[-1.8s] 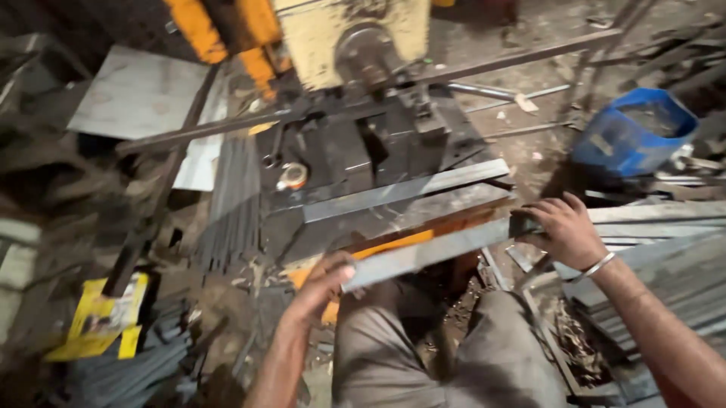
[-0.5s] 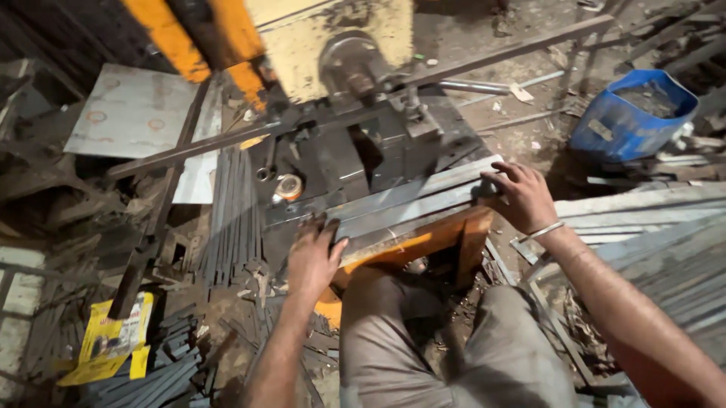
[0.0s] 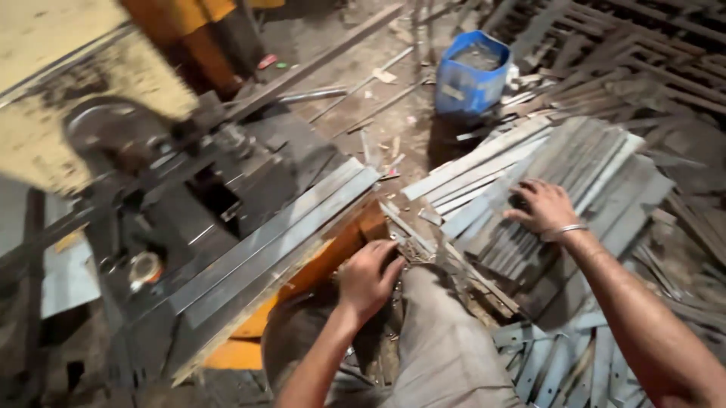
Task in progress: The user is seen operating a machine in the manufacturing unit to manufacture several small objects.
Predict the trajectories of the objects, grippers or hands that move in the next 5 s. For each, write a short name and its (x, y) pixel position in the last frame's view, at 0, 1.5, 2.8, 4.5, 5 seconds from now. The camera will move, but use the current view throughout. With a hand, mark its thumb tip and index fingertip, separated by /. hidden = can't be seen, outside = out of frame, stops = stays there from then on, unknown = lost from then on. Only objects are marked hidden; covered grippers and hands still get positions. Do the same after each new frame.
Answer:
flat grey metal strip: hidden (418, 251) (271, 233) hidden (242, 242)
flat grey metal strip: hidden hidden hidden (440, 168) (357, 211)
left hand: (400, 259)/(394, 242) (369, 295)/(371, 280) (212, 298)/(181, 278) (434, 194)/(417, 185) (291, 280)/(262, 276)
right hand: (500, 212)/(509, 186) (466, 221)/(454, 193) (338, 193)/(327, 166) (486, 229)/(503, 203) (470, 207)/(485, 180)

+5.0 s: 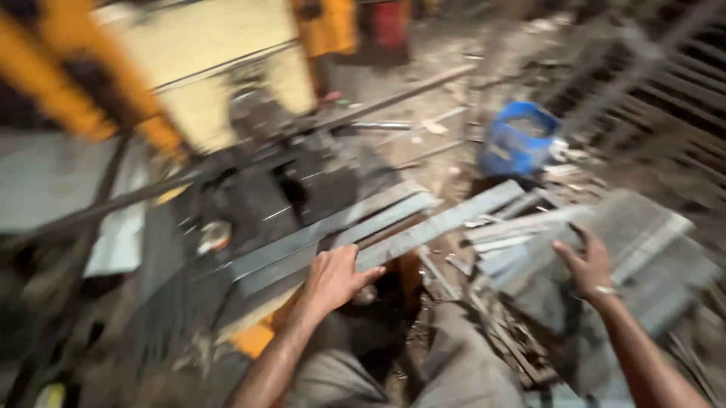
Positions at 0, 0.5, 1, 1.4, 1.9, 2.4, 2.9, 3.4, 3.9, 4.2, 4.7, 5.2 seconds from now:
flat grey metal strip: (429, 230) (350, 258) (342, 248) (333, 249) stops
flat grey metal strip: hidden hidden hidden hidden (573, 251) (573, 251) (573, 251) (573, 251) (580, 251) (579, 250) (571, 241) (542, 248)
left hand: (381, 269)/(352, 261) (281, 320)/(252, 308) (270, 297)/(266, 276) (277, 292)/(265, 273) (482, 271)/(481, 254) (523, 274)/(507, 256) (508, 266)/(496, 264) (556, 290)/(532, 277) (558, 290)/(534, 277) (553, 284)/(533, 276) (537, 273)/(523, 274) (502, 272)/(487, 269)
right hand: (549, 244)/(566, 223) (415, 242)/(400, 219) (410, 226)/(401, 212) (408, 226)/(410, 202) (562, 266)/(583, 241) (572, 263)/(595, 245) (575, 264)/(597, 247) (583, 264)/(613, 246) (584, 263)/(613, 246) (583, 263)/(610, 247) stops

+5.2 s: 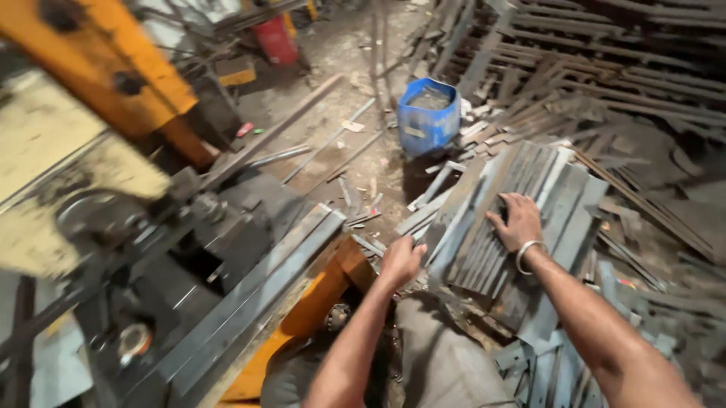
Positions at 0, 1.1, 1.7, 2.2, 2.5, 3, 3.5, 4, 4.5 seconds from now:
flat grey metal strip: (451, 211) (258, 301) (245, 278) (247, 276) (247, 283) stops
flat grey metal strip: hidden hidden hidden hidden hidden (482, 209) (484, 206) (480, 198) (412, 220)
left hand: (423, 246)/(412, 247) (211, 377)/(198, 351) (199, 343)/(177, 328) (203, 341)/(172, 325) (298, 318)/(283, 296) (465, 251)/(452, 239) (471, 244)/(459, 239) (460, 238)/(449, 242) (381, 281)/(359, 268)
right hand: (487, 214)/(501, 195) (323, 250)/(304, 235) (303, 231)/(290, 215) (308, 233)/(291, 207) (405, 221)/(408, 191) (492, 223)/(507, 204) (494, 226)/(507, 208) (495, 223)/(508, 205) (492, 218)/(513, 200)

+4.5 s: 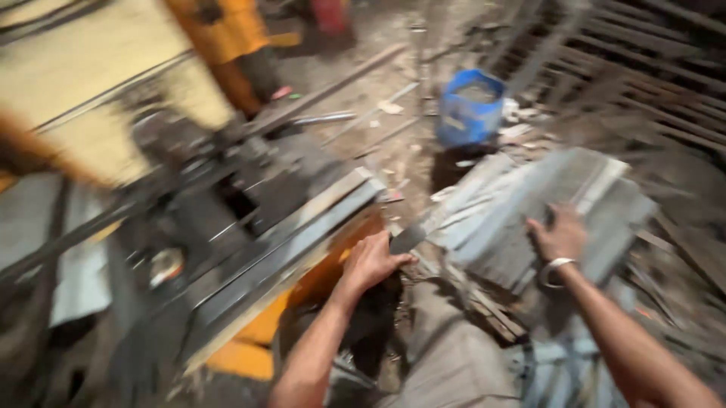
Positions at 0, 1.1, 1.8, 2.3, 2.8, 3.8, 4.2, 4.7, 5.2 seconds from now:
flat grey metal strip: (454, 204) (298, 245) (291, 253) stops
flat grey metal strip: hidden hidden hidden (519, 207) (520, 199) (315, 278) (281, 239) (276, 240) (272, 241)
left hand: (415, 254)/(394, 239) (247, 300)/(228, 266) (354, 281)/(340, 249) (499, 247)/(487, 235) (491, 237)/(481, 243) (249, 342)/(235, 327) (233, 288)/(209, 272) (233, 282)/(211, 270) (274, 279)/(248, 259)
right hand: (530, 219)/(554, 205) (354, 214)/(344, 204) (478, 212)/(489, 191) (532, 226)/(555, 210) (535, 224)/(557, 210) (374, 255)/(359, 216) (346, 202)/(335, 190) (340, 206)/(332, 185) (389, 205)/(394, 172)

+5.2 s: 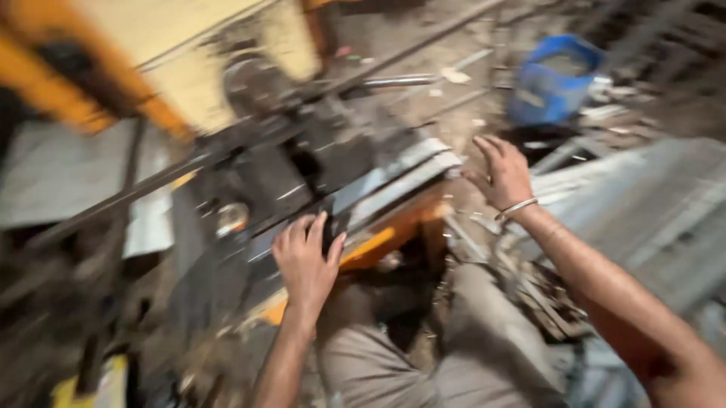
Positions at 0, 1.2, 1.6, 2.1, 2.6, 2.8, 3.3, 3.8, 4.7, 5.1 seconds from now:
flat grey metal strip: hidden (620, 204) (615, 196) (580, 204) (401, 245) (359, 233) (342, 217) (346, 214) (339, 219) (339, 219)
left hand: (348, 236)/(324, 213) (595, 240)/(578, 230) (587, 232)/(574, 234) (553, 227)/(525, 228) (337, 298)/(322, 276) (298, 294)/(285, 269) (295, 265)/(280, 233) (299, 263)/(283, 234) (565, 248)/(550, 235) (561, 243)/(542, 226)
right hand: (468, 174)/(480, 138) (622, 221)/(649, 204) (623, 218)/(649, 201) (619, 220)/(647, 207) (552, 226)/(580, 204) (433, 239)/(428, 202) (398, 199)/(396, 190) (403, 202)/(402, 187) (612, 224)/(636, 209) (612, 224)/(636, 210)

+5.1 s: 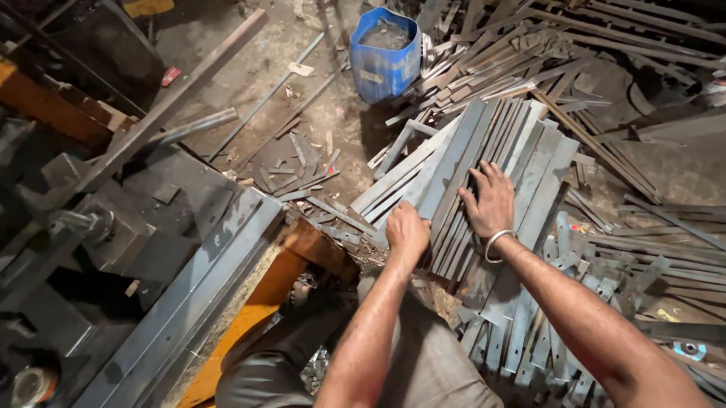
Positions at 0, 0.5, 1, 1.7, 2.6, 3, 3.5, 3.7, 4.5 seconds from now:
flat grey metal strip: (447, 165) (434, 175) (258, 323) (158, 311) (159, 303) stops
flat grey metal strip: hidden hidden hidden hidden hidden (431, 182) (440, 171) (441, 171) (334, 262)
left hand: (429, 220)/(409, 211) (400, 224)/(393, 228) (174, 403)/(171, 375) (134, 376)/(88, 357) (164, 351)/(130, 345) (381, 256)/(372, 244) (422, 226)/(403, 219) (424, 223)/(404, 218) (265, 335)/(241, 302)
right hand: (459, 191)/(473, 170) (463, 186)/(477, 164) (454, 153)/(441, 137) (245, 233)/(224, 205) (298, 227)/(282, 188) (447, 192)/(459, 169) (450, 193)/(461, 175) (451, 193)/(463, 175) (456, 177)/(475, 161)

